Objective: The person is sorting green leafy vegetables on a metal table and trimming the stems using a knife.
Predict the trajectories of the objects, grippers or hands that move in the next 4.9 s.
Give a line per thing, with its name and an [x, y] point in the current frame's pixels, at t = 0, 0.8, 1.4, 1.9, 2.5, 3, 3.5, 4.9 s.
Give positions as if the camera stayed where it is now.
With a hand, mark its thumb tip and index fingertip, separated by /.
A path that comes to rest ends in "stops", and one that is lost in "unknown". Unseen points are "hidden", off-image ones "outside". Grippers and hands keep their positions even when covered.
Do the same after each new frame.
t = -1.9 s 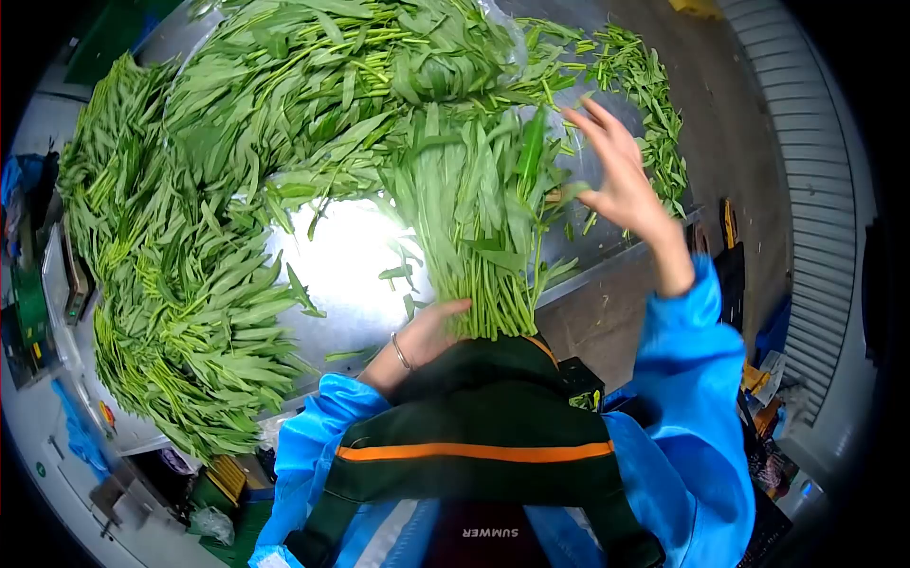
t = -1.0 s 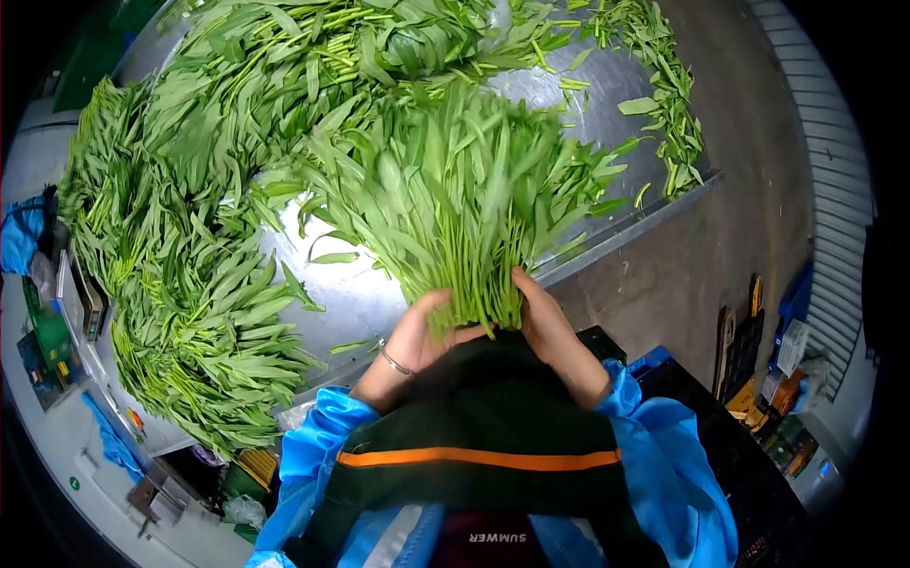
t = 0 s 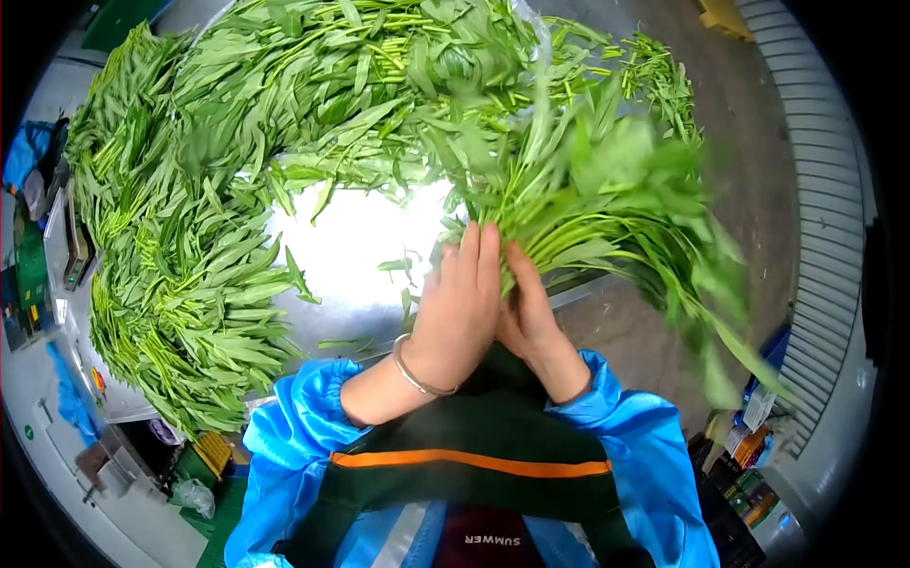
bunch of water spinach: [590, 213] [556, 231] [553, 232] [553, 235] [443, 289] [513, 237] [541, 209] [84, 323]
left hand: [479, 292]/[484, 231] [485, 388]/[493, 381] [494, 319]/[495, 302] [500, 341]/[510, 330] [358, 206]/[410, 195] [228, 184]/[264, 154] [500, 262]/[509, 248] [43, 297]/[44, 237]
right hand: [507, 246]/[466, 239] [546, 271]/[522, 247] [558, 274]/[523, 243] [536, 292]/[518, 259] [563, 312]/[545, 274] [556, 303]/[558, 269] [521, 287]/[515, 261] [96, 281]/[140, 287]

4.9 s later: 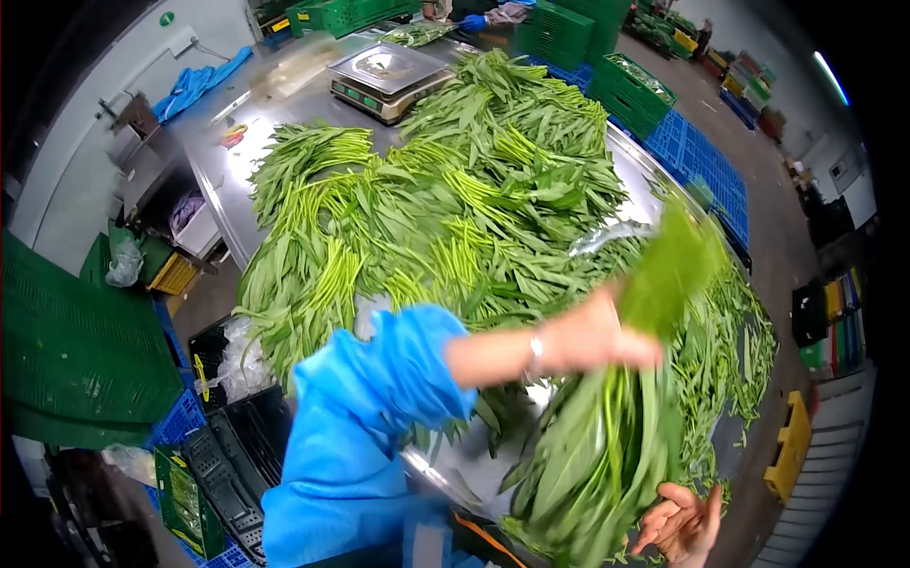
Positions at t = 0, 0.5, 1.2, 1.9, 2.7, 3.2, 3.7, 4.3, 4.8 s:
bunch of water spinach: [619, 405] [413, 68] [381, 155] hidden hidden hidden hidden hidden hidden
bunch of water spinach: hidden hidden hidden hidden hidden hidden [717, 410] [722, 378] [724, 408]
knife with a wooden handle: [624, 534] [624, 534] [624, 534] [617, 527] [612, 567] outside [636, 544] stops
left hand: [655, 355]/[660, 300] [356, 50]/[364, 49] [340, 132]/[345, 130] [586, 422]/[614, 396] [632, 533]/[667, 499] [705, 536]/[732, 523] [672, 454]/[706, 440] [686, 401]/[720, 369] [699, 393]/[733, 371]
right hand: [704, 493]/[670, 483] [619, 468]/[609, 465] [587, 447]/[580, 444] [621, 537]/[630, 527] [617, 564]/[617, 561] [699, 566]/[699, 565] [629, 563]/[646, 556] [620, 567]/[627, 562] outside/[628, 564]

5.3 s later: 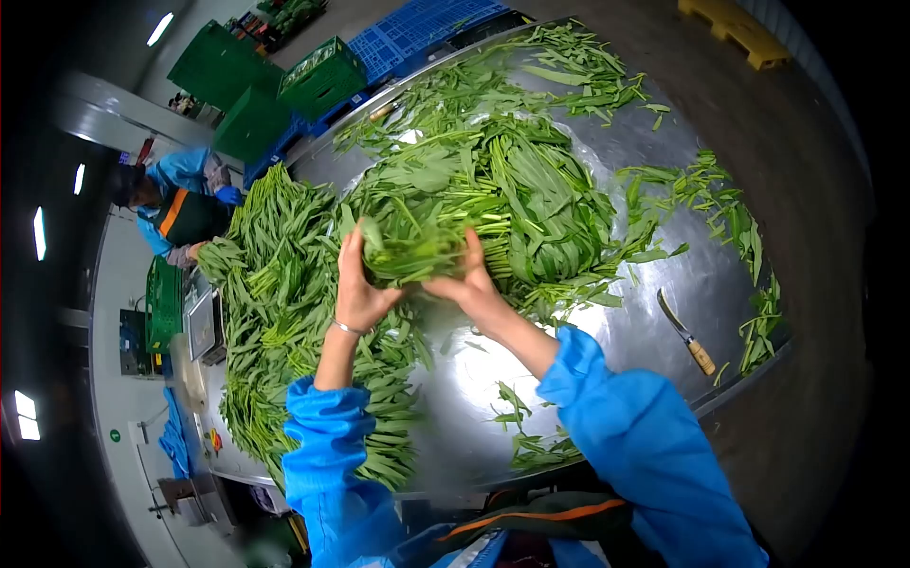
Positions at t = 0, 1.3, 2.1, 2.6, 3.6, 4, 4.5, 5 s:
bunch of water spinach: [412, 241] [431, 411] [549, 390] [529, 382] [559, 405] [546, 357] [520, 381] [545, 324]
knife with a wooden handle: [687, 335] [687, 335] [687, 335] [687, 335] [611, 363] [603, 356] hidden hidden
left hand: [413, 283]/[361, 220] [390, 400]/[412, 353] [560, 380]/[561, 349] [541, 360]/[539, 336] [580, 387]/[586, 361] [532, 368]/[541, 340] [492, 328]/[485, 270] [560, 361]/[556, 326]
right hand: [437, 284]/[466, 234] [514, 414]/[507, 399] [585, 370]/[600, 313] [628, 339]/[649, 298] [603, 367]/[615, 366] [600, 372]/[609, 363] [591, 427]/[625, 308] [579, 401]/[575, 344]

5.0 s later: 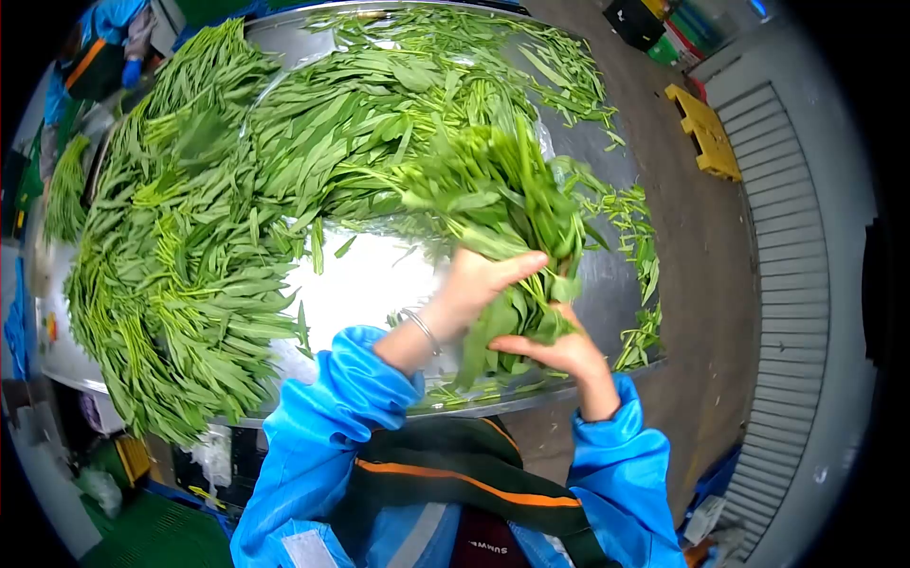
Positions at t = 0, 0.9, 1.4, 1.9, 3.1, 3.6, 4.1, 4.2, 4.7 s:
bunch of water spinach: [519, 234] [532, 291] [540, 307] [568, 301] [597, 328] [604, 324] [611, 313] [609, 310] [607, 320]
left hand: [542, 266]/[538, 236] [453, 271]/[454, 253] [394, 228]/[394, 210] [475, 296]/[488, 265] [520, 239]/[517, 208] [487, 204]/[477, 194] [476, 189]/[476, 183] [509, 224]/[504, 201] [573, 285]/[589, 249]
right hand: [507, 332]/[520, 273] [609, 355]/[603, 295] [590, 345]/[601, 288] [628, 337]/[633, 257] [625, 387]/[583, 371] [613, 399]/[601, 376] [616, 385]/[640, 311] [618, 371]/[644, 304] [636, 359]/[654, 288]

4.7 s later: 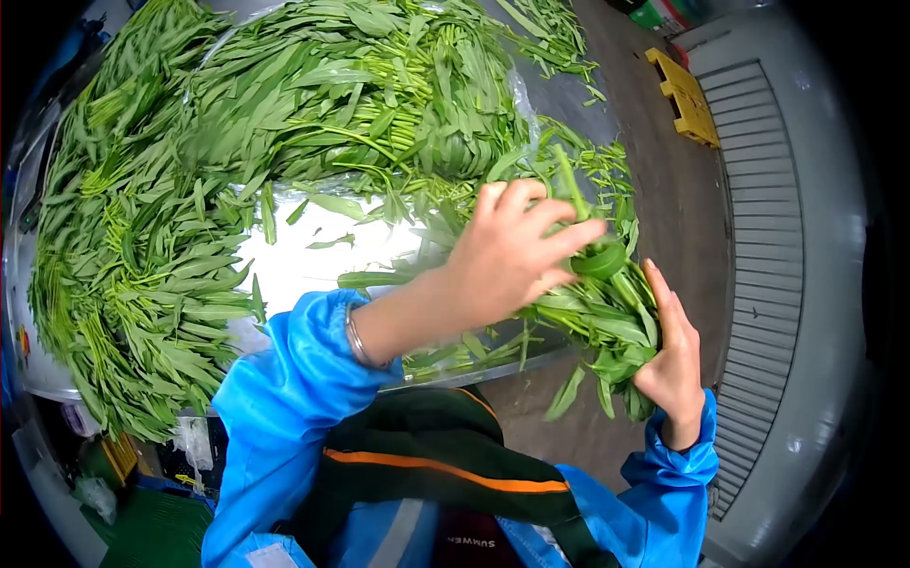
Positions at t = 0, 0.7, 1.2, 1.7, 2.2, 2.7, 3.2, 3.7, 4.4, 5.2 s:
bunch of water spinach: [597, 298] [568, 359] [577, 341] [590, 315] [589, 308] [600, 311] [578, 309] [592, 309] [590, 313] [565, 311]
left hand: [560, 258]/[581, 217] [430, 265]/[439, 257] [437, 152]/[450, 140] [403, 113]/[413, 100] [555, 270]/[539, 169] [541, 220]/[519, 166] [551, 293]/[540, 251] [519, 221]/[504, 179] [470, 194]/[465, 170] [526, 250]/[534, 226]
right hand: [626, 339]/[651, 264] [633, 385]/[616, 317] [628, 379]/[624, 308] [628, 361]/[606, 325] [607, 364]/[572, 332] [603, 375]/[570, 334] [608, 366]/[565, 338] [609, 379]/[569, 341] [635, 394]/[606, 341] [616, 347]/[638, 292]

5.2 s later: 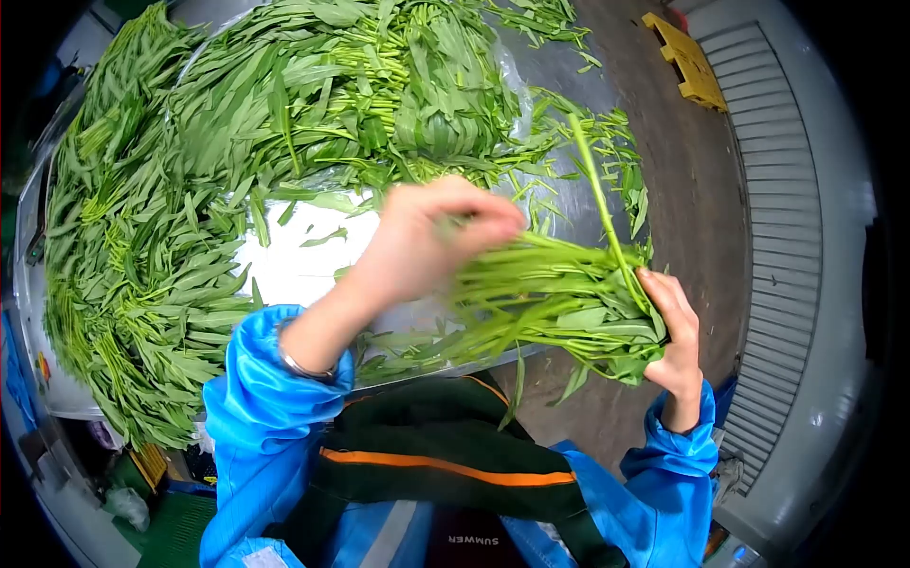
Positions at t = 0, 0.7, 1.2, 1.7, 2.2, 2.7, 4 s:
bunch of water spinach: [562, 295] [565, 300] [592, 307] [550, 328] [479, 281] [474, 279] [448, 260]
left hand: [503, 232]/[510, 205] [442, 224]/[452, 210] [473, 300]/[494, 267] [466, 403]/[501, 322] [464, 367]/[474, 351] [455, 357]/[459, 353] [437, 326]/[442, 317]
right hand: [622, 332]/[641, 271] [625, 335]/[650, 280] [640, 338]/[643, 321] [594, 302]/[542, 271] [487, 361]/[497, 352] [474, 348]/[462, 350] [498, 308]/[467, 308]

